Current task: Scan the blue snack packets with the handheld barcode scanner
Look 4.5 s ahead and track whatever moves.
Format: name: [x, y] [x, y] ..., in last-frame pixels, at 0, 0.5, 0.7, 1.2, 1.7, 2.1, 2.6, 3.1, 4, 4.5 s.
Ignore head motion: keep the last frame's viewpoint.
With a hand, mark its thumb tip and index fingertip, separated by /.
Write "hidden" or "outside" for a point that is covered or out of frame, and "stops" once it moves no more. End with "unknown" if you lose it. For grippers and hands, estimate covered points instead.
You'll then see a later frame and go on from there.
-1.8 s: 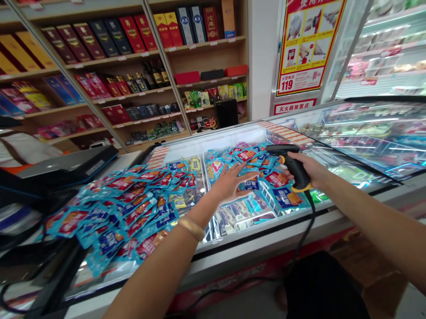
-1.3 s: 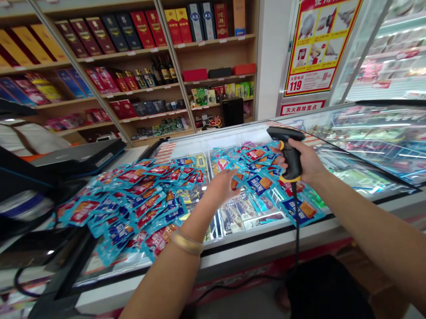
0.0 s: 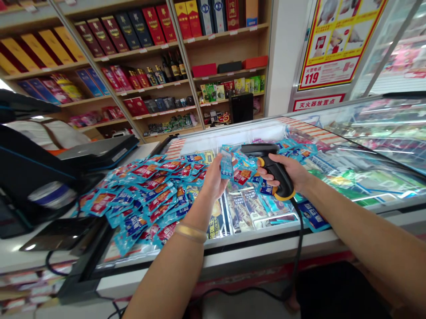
black and yellow barcode scanner: [274, 167] [237, 169] [245, 166] [293, 157] [288, 162] [287, 163] [286, 163] [258, 162] [291, 153] [294, 157]
blue snack packet: [242, 176] [244, 176] [245, 175] [246, 175] [232, 159] [235, 160] [234, 160] [187, 148] hidden hidden
left hand: [222, 153]/[229, 151] [176, 166]/[176, 162] [177, 164]/[176, 156] [257, 184]/[249, 170] [229, 155]/[234, 157] [227, 156]/[236, 160] [226, 157]/[236, 160] [187, 152]/[186, 145] [253, 182]/[251, 163] [258, 187]/[257, 170]
right hand: [266, 157]/[263, 164] [229, 157]/[228, 166] [237, 155]/[236, 163] [285, 146]/[282, 151] [279, 151]/[276, 157] [279, 154]/[274, 159] [279, 152]/[274, 158] [251, 150]/[248, 156] [285, 140]/[280, 147] [287, 145]/[282, 151]

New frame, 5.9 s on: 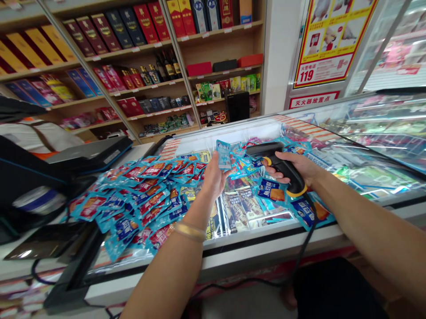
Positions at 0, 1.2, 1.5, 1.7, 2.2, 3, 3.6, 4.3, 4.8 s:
black and yellow barcode scanner: [282, 166] [299, 153] [303, 153] [301, 155] [301, 155] [299, 159] [297, 160] [231, 175] [310, 194]
blue snack packet with navy label: [272, 191] [272, 191] [271, 189] [265, 192] [264, 192] [235, 156] [234, 162] hidden hidden
left hand: [217, 151]/[228, 151] [269, 192]/[269, 167] [274, 202]/[273, 177] [267, 207]/[263, 182] [267, 204]/[266, 181] [223, 150]/[237, 155] [233, 152]/[244, 159] [145, 172]/[148, 167] [220, 186]/[217, 168]
right hand: [272, 156]/[269, 163] [292, 142]/[286, 148] [298, 142]/[293, 148] [295, 144]/[291, 149] [295, 144]/[289, 151] [293, 148]/[288, 154] [292, 149]/[286, 157] [223, 162]/[220, 170] [308, 180]/[294, 183]

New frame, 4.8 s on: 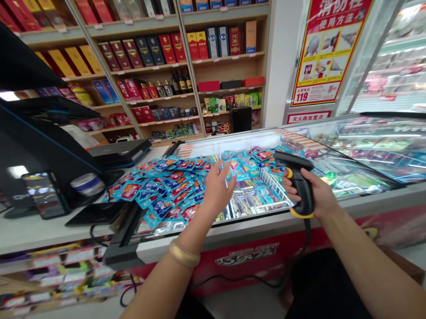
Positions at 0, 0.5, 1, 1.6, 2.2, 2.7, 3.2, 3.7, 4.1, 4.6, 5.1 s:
black and yellow barcode scanner: [300, 181] [352, 202] [336, 197] [311, 191] [310, 192] [274, 195] [272, 195] [298, 190] [333, 181] [330, 184] [323, 188]
blue snack packet with navy label: [303, 195] [303, 194] [278, 191] [261, 173] [259, 173] [210, 176] [208, 181] [205, 187] stops
blue snack packet with red label: [295, 179] [295, 179] [295, 179] [295, 179] [295, 179] [295, 179] [295, 179] [296, 179] [297, 178] [272, 171] [274, 173]
left hand: [233, 177]/[231, 164] [305, 200]/[298, 186] [279, 197]/[274, 185] [253, 173]/[256, 184] [255, 175]/[260, 184] [208, 181]/[211, 172] [207, 192]/[208, 179] [243, 187]/[241, 172] [301, 189]/[292, 173] [260, 169]/[263, 178] [263, 170]/[266, 179]
right hand: [299, 170]/[289, 174] [352, 192]/[339, 194] [333, 185]/[324, 189] [306, 180]/[299, 184] [305, 183]/[300, 186] [267, 183]/[264, 189] [264, 183]/[262, 189] [292, 178]/[286, 182] [332, 170]/[326, 175] [324, 172]/[322, 178] [315, 177]/[313, 183]

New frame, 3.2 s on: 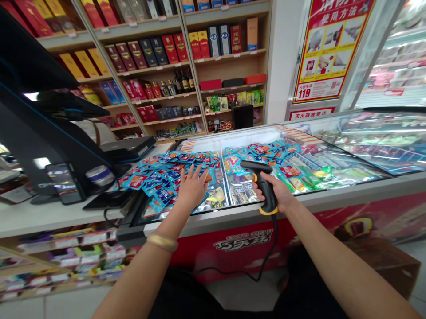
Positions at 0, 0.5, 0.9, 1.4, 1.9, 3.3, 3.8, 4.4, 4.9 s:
black and yellow barcode scanner: [264, 184] [289, 179] [324, 172] [320, 174] [314, 178] [275, 171] [296, 144] [294, 148] [292, 152]
blue snack packet with red label: [290, 172] [290, 171] [291, 170] [267, 163] [268, 165] hidden [197, 170] stops
blue snack packet with red label: hidden hidden hidden hidden hidden hidden [260, 149] [260, 150] [252, 142]
left hand: [206, 183]/[208, 172] [240, 179]/[238, 165] [295, 181]/[288, 166] [256, 162]/[259, 171] [259, 163]/[262, 172] [204, 170]/[209, 166] [257, 153]/[252, 145] [258, 154]/[258, 150] [247, 146]/[249, 154]
right hand: [258, 173]/[256, 179] [284, 169]/[279, 172] [322, 162]/[317, 166] [315, 163]/[313, 169] [306, 168]/[305, 173] [270, 161]/[266, 166] [293, 135]/[289, 140] [291, 140]/[287, 145] [286, 144]/[284, 147]

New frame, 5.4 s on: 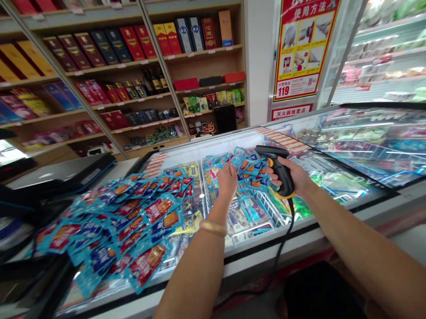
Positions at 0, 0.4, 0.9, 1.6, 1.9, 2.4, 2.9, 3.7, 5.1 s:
black and yellow barcode scanner: [280, 168] [240, 175] [233, 182] [273, 160] [273, 162] [269, 163] [265, 168] [261, 172] [251, 161]
blue snack packet with red label: [208, 162] [183, 167] hidden hidden hidden hidden hidden hidden hidden
blue snack packet: hidden hidden hidden hidden hidden [241, 180] [223, 169] [226, 168] hidden
right hand: [275, 160]/[272, 164] [235, 166]/[232, 172] [227, 172]/[225, 179] [269, 151]/[266, 155] [269, 152]/[267, 159] [263, 155]/[260, 160] [259, 160]/[256, 166] [257, 164]/[254, 172] [244, 152]/[245, 158]

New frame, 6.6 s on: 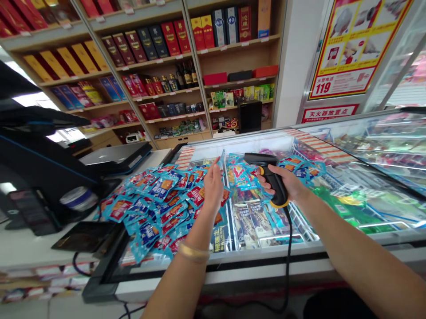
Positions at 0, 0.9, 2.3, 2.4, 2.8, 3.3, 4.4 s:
black and yellow barcode scanner: [272, 176] [256, 176] [297, 177] [294, 180] [291, 185] [290, 183] [280, 181]
left hand: [217, 164]/[220, 161] [190, 180]/[184, 167] [236, 173]/[240, 175] [237, 174]/[240, 175] [242, 181]/[243, 180] [209, 179]/[214, 166] [183, 179]/[176, 167]
right hand: [267, 167]/[262, 173] [250, 166]/[248, 173] [292, 167]/[287, 172] [290, 170]/[285, 175] [283, 176]/[279, 183] [285, 174]/[280, 180] [276, 172]/[271, 177]

